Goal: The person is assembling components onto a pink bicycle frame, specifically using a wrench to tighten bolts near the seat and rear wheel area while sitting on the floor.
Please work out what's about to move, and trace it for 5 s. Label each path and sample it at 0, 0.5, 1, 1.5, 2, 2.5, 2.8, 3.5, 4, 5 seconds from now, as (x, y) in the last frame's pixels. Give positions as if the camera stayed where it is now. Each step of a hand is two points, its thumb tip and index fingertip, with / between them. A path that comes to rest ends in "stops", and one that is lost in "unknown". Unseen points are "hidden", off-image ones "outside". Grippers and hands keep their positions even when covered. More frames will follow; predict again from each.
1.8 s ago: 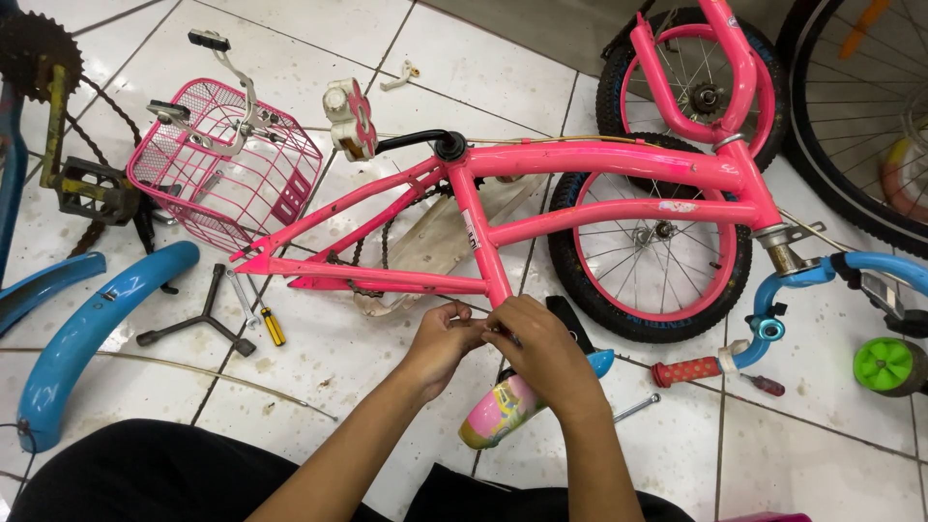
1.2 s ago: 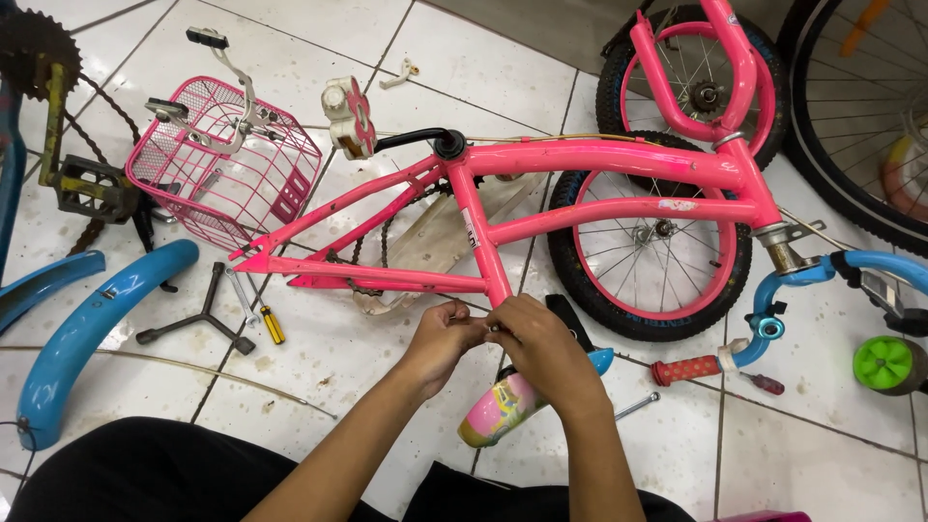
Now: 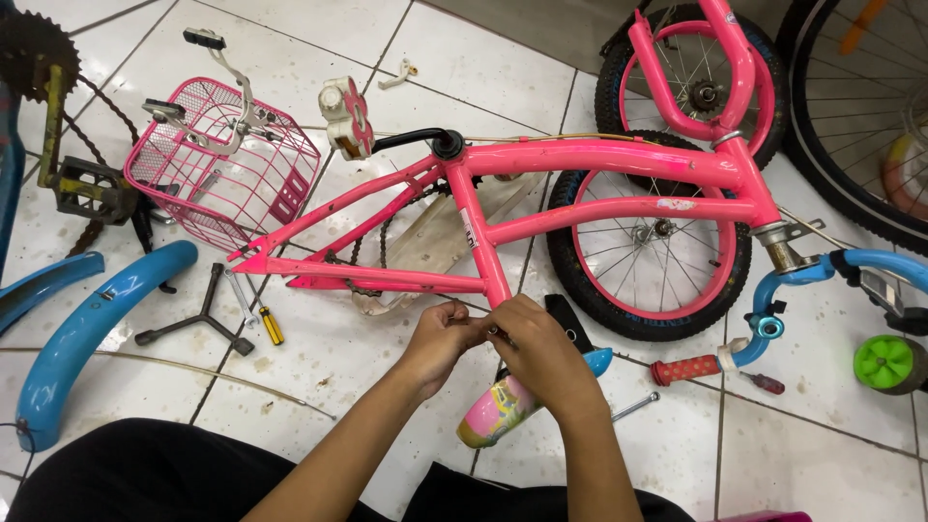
long silver ring wrench: hidden hidden hidden hidden (550, 346) (551, 345) (573, 364) (617, 318) (610, 317) (579, 340)
left hand: (496, 328)/(463, 320) (495, 325)/(462, 319) (494, 328)/(463, 321) (493, 330)/(463, 319) (487, 324)/(458, 307) (471, 318)/(469, 301) (472, 312)/(470, 301) (482, 323)/(503, 314) (474, 322)/(497, 315) (489, 298)/(502, 313)
right hand: (489, 340)/(486, 335) (482, 338)/(496, 329) (494, 346)/(488, 329) (492, 344)/(484, 324) (624, 315)/(617, 305) (549, 336)/(547, 347) (582, 331)/(580, 346) (602, 330)/(604, 297) (596, 323)/(594, 291) (536, 341)/(529, 333)

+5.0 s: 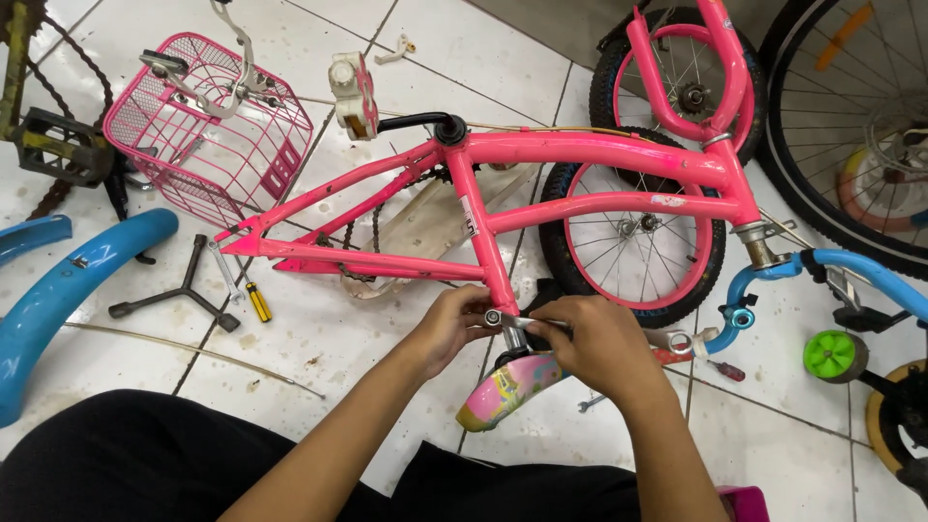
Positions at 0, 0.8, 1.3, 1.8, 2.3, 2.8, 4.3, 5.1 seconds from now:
pink bicycle frame: (502, 222) (502, 222) (502, 222) (500, 226) (507, 231) (562, 264) (575, 263) (575, 263)
long silver ring wrench: (586, 329) (564, 378) (633, 338) (566, 364) (520, 365) stops
black Y-shaped socket wrench: (186, 290) (186, 290) (186, 290) (186, 290) (186, 290) (186, 290) (201, 260) (140, 249)
left hand: (492, 285)/(503, 301) (485, 287)/(507, 301) (507, 314)/(508, 309) (508, 325)/(506, 312) (511, 323)/(504, 309) (518, 352)/(534, 344) (118, 301)/(114, 255) (75, 259)/(100, 281)
right hand: (540, 328)/(532, 321) (522, 353)/(526, 342) (629, 319)/(633, 309) (558, 357)/(555, 340) (592, 336)/(594, 325) (525, 333)/(522, 314) (231, 273)/(237, 272) (240, 305)/(263, 271)

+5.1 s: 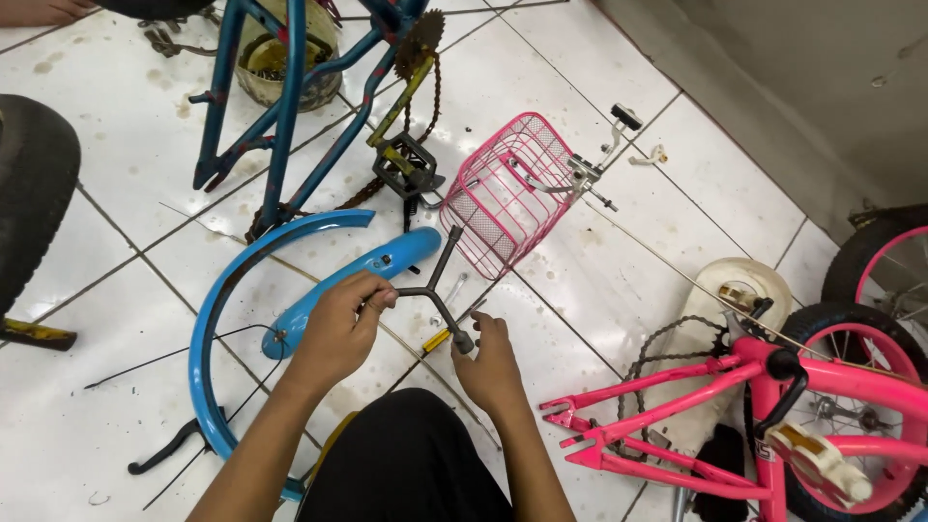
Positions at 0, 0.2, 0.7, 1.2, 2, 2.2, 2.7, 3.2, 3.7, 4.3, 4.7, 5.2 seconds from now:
pink bicycle frame: (790, 447) (790, 447) (790, 447) (790, 447) (777, 424) (767, 421) (788, 423) (739, 370) (695, 361) (679, 353) (662, 345) (656, 345)
black Y-shaped socket wrench: (431, 291) (459, 316) (658, 478) (712, 511) (677, 521) (645, 505) outside stops
left hand: (390, 286)/(395, 307) (417, 306)/(418, 327) (603, 434)/(587, 433) (652, 470)/(642, 462) (640, 460)/(652, 432) (629, 456)/(619, 436) (649, 442)/(625, 426) (600, 358)/(610, 347) (554, 336)/(563, 329) (681, 505)/(636, 471) (623, 507)/(610, 456) (631, 518)/(603, 457)
right hand: (455, 347)/(473, 318) (485, 369)/(489, 334) (629, 482)/(614, 437) (669, 486)/(657, 467) (633, 499)/(617, 487) (604, 478)/(597, 471) outside/(795, 511) (716, 476)/(699, 493) (674, 479)/(659, 477) (666, 459)/(675, 469) (675, 481)/(673, 468) (675, 479)/(677, 468)

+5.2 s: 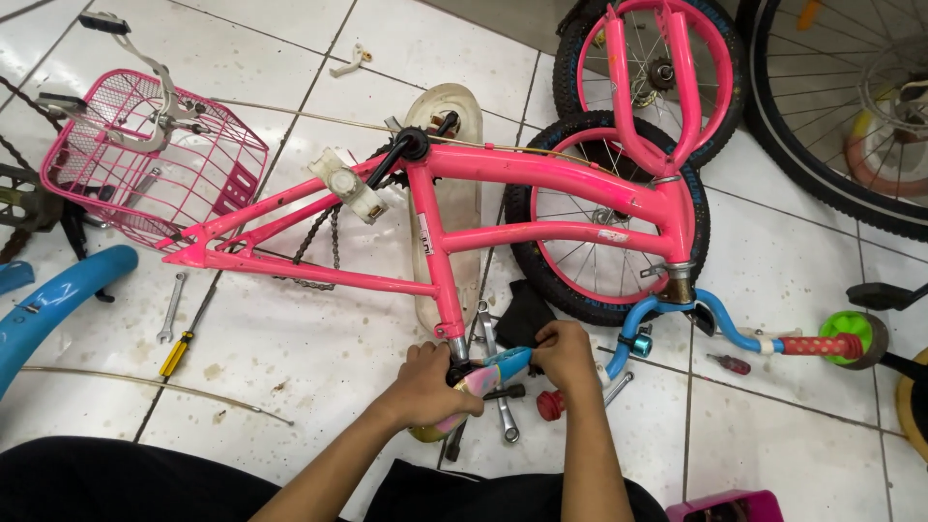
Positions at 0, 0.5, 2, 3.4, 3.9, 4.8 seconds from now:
left hand: (483, 414)/(454, 372) (484, 418)/(455, 372) (447, 324)/(448, 317) (465, 316)/(459, 306) (426, 305)/(435, 327) (427, 296)/(445, 316)
right hand: (537, 355)/(538, 344) (546, 329)/(526, 326) (452, 330)/(448, 320) (457, 326)/(468, 306) (500, 345)/(511, 348) (523, 325)/(513, 342)

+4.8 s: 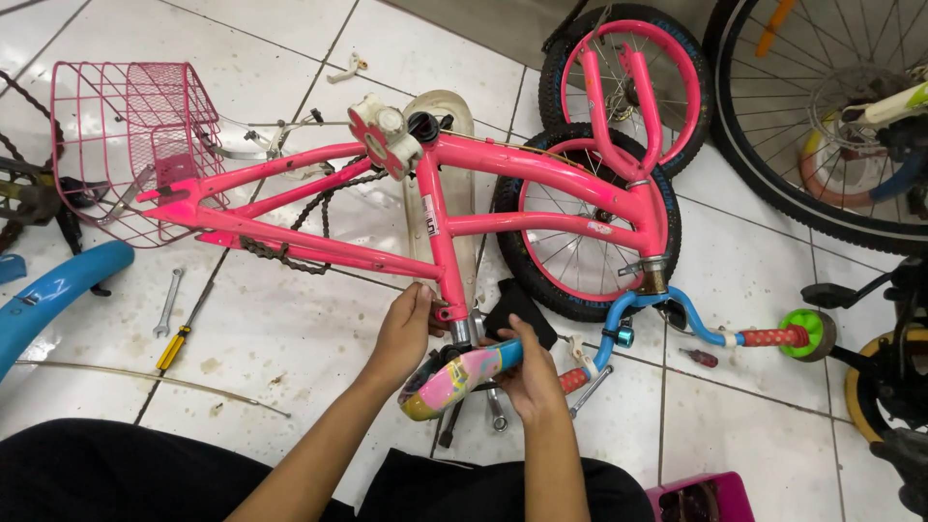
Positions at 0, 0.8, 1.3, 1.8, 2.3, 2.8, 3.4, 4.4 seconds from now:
left hand: (423, 287)/(440, 306) (418, 294)/(435, 313) (416, 289)/(434, 306) (433, 312)/(446, 323) (430, 305)/(443, 320) (434, 303)/(441, 325) (452, 301)/(451, 337) (436, 318)/(447, 326)
right hand: (515, 315)/(504, 332) (452, 334)/(459, 344) (461, 334)/(463, 345) (470, 337)/(467, 347) stops

